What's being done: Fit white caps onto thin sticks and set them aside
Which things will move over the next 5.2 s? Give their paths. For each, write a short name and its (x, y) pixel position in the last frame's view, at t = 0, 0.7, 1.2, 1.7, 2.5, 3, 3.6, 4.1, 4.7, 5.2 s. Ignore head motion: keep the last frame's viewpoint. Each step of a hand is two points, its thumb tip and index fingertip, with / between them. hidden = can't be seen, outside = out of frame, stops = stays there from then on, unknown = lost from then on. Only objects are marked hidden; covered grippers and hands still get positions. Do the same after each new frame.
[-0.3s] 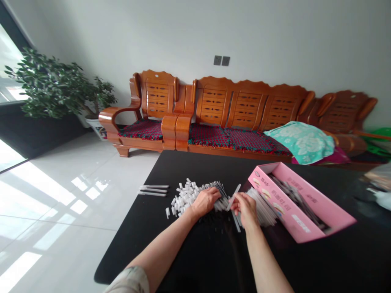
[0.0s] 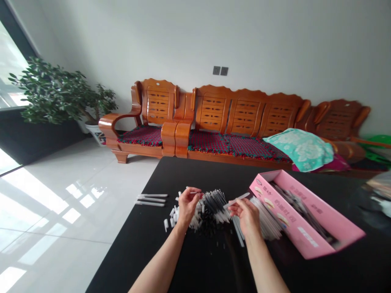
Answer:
translucent white pen barrel: (237, 200) (225, 195) (224, 194) (217, 196) (235, 206) (238, 208) (225, 207) (223, 203) stops
left hand: (201, 194)/(200, 193) (192, 192)/(190, 191) (195, 194)/(193, 193) (199, 197)/(198, 194) (211, 214)/(214, 211) (218, 225)/(217, 226) (205, 198)/(206, 197) (204, 199)/(205, 198) (206, 200)/(206, 199) (207, 201)/(207, 197)
right hand: (236, 199)/(237, 201) (223, 195)/(223, 195) (222, 195)/(222, 195) (217, 196)/(217, 196) (235, 206)/(237, 205) (238, 209)/(240, 208) (226, 208)/(226, 207) (223, 204)/(223, 204) stops

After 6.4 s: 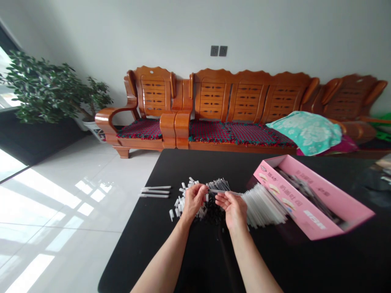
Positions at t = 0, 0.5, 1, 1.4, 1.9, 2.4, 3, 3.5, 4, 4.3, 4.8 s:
translucent white pen barrel: (225, 192) (226, 193) (226, 193) (230, 193) (230, 200) (230, 198) (226, 195) (226, 194) (220, 194) (217, 198) (180, 194)
small black pen tip: hidden hidden hidden (213, 194) (238, 215) (241, 208) (208, 190) (208, 191) hidden hidden hidden
white pen cap: hidden hidden hidden hidden hidden hidden (197, 186) (205, 190) (206, 194) (204, 199) hidden
left hand: (207, 187)/(208, 190) (208, 188)/(209, 191) (208, 188)/(209, 195) (212, 193)/(211, 192) (194, 184)/(195, 183) (201, 195)/(201, 190) (200, 184)/(200, 183) (207, 188)/(208, 189) (204, 190)/(206, 193) (201, 194)/(203, 198) (169, 194)/(172, 195)
right hand: (225, 192)/(226, 192) (225, 193)/(226, 193) (226, 192)/(227, 193) (230, 193)/(230, 194) (230, 197)/(229, 191) (228, 200)/(228, 192) (227, 192)/(224, 191) (225, 190)/(223, 190) (220, 191)/(218, 191) (218, 194)/(216, 195) (215, 206)/(214, 204)

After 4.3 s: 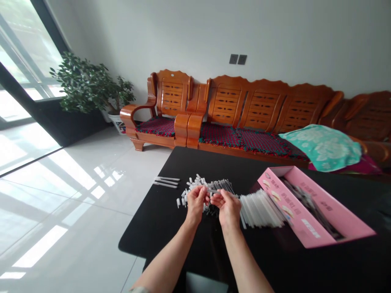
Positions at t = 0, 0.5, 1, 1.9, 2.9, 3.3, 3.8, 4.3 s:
translucent white pen barrel: (220, 193) (188, 186) (163, 185) (167, 183) stops
translucent white pen barrel: hidden hidden hidden hidden (248, 205) (241, 193) (243, 198) (245, 201)
left hand: (207, 187)/(208, 191) (180, 183)/(181, 185) (153, 182)/(153, 183) (166, 184)/(166, 185) (167, 186)/(168, 186) (168, 184)/(169, 185) (208, 199)/(210, 200) (224, 203)/(227, 202)
right hand: (221, 189)/(219, 190) (218, 199)/(216, 198) (243, 213)/(242, 210) (247, 209)/(251, 208) (248, 206)/(248, 206) (240, 190)/(241, 196) (240, 194)/(241, 198) (244, 197)/(244, 201)

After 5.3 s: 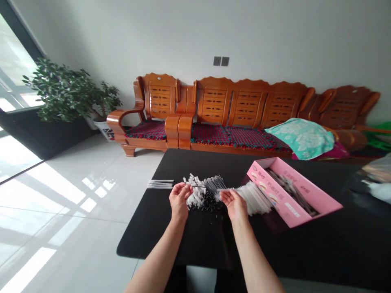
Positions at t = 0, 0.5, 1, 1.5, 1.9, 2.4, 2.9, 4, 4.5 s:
thin pen refill: (197, 186) (201, 188) (208, 191) hidden hidden hidden hidden hidden hidden
left hand: (189, 185)/(185, 185) (189, 187)/(185, 187) (197, 192)/(197, 191) (197, 192)/(196, 187) (213, 199)/(214, 199) stops
right hand: (228, 189)/(228, 190) (226, 188)/(227, 189) (223, 188)/(224, 190) (229, 191)/(229, 190) (233, 192)/(233, 191) (231, 193)/(232, 193) (232, 194)/(232, 192) stops

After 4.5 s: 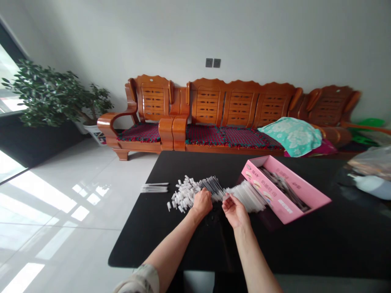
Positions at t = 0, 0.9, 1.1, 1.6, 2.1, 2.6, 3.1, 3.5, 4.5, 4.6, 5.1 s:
translucent white pen barrel: (230, 194) (228, 194) (228, 194) (227, 191) (223, 191) stops
left hand: (209, 200)/(209, 199) (209, 196)/(212, 197) (209, 196)/(213, 196) (204, 189)/(204, 189) (200, 190)/(201, 189) (204, 194)/(204, 192) (205, 194)/(205, 195) (206, 194)/(205, 196) (210, 197)/(206, 193) (208, 194)/(205, 192) (209, 196)/(204, 196)
right hand: (229, 196)/(228, 194) (227, 195)/(227, 194) (226, 195)/(227, 194) (226, 190)/(226, 191) (222, 189)/(223, 190) (222, 188)/(223, 190) (221, 188)/(223, 191) stops

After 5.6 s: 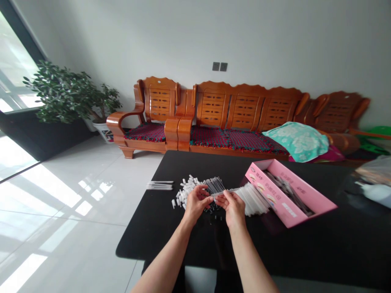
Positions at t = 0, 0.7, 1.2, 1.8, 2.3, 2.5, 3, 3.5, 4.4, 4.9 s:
translucent white pen barrel: (225, 192) (226, 193) (225, 193) (225, 195) (228, 196) (230, 195) (228, 195) (218, 198) stops
small black pen tip: (211, 195) (212, 198) (211, 199) (213, 203) (237, 203) (239, 197) (213, 204) (200, 197) hidden hidden
white pen cap: (173, 203) (173, 203) (173, 203) (173, 203) (173, 202) (173, 201) (180, 195) (194, 197) (199, 196) (200, 195)
left hand: (214, 195)/(210, 193) (212, 195)/(209, 203) (212, 197)/(209, 204) (209, 203)/(209, 205) (174, 200)/(173, 198) (175, 204)/(174, 203) (182, 192)/(182, 192) (197, 194)/(197, 194) (200, 192)/(202, 192) (197, 191)/(200, 191)
right hand: (224, 189)/(225, 194) (222, 190)/(223, 195) (222, 191)/(223, 195) (222, 194)/(224, 197) (231, 195)/(229, 191) (230, 197)/(230, 191) (226, 195)/(225, 195) (215, 195)/(216, 195) (214, 193)/(213, 194) (212, 191)/(213, 193)

